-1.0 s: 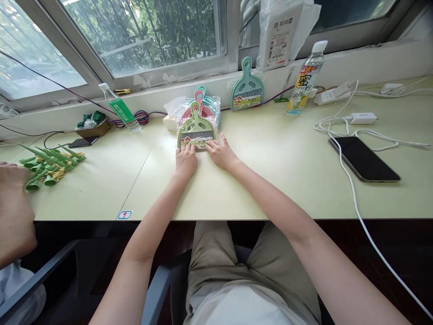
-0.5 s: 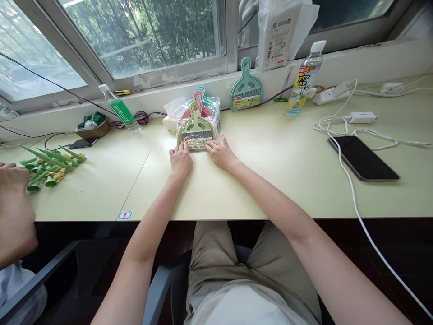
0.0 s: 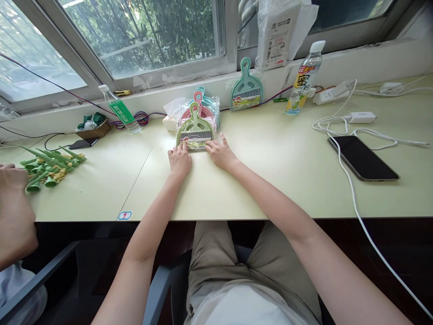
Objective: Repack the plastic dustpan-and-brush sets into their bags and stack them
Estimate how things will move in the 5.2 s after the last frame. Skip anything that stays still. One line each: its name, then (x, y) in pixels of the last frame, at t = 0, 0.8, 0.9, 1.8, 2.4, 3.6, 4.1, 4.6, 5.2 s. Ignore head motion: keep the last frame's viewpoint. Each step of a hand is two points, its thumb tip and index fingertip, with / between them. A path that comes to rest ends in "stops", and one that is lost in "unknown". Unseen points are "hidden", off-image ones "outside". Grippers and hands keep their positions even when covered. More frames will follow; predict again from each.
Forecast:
left hand: (186, 155)/(186, 146) (186, 155)/(186, 147) (186, 155)/(186, 148) (193, 155)/(196, 147) (197, 156)/(205, 148) (196, 155)/(200, 147) (192, 154)/(193, 148) (187, 154)/(188, 147) (183, 154)/(185, 146)

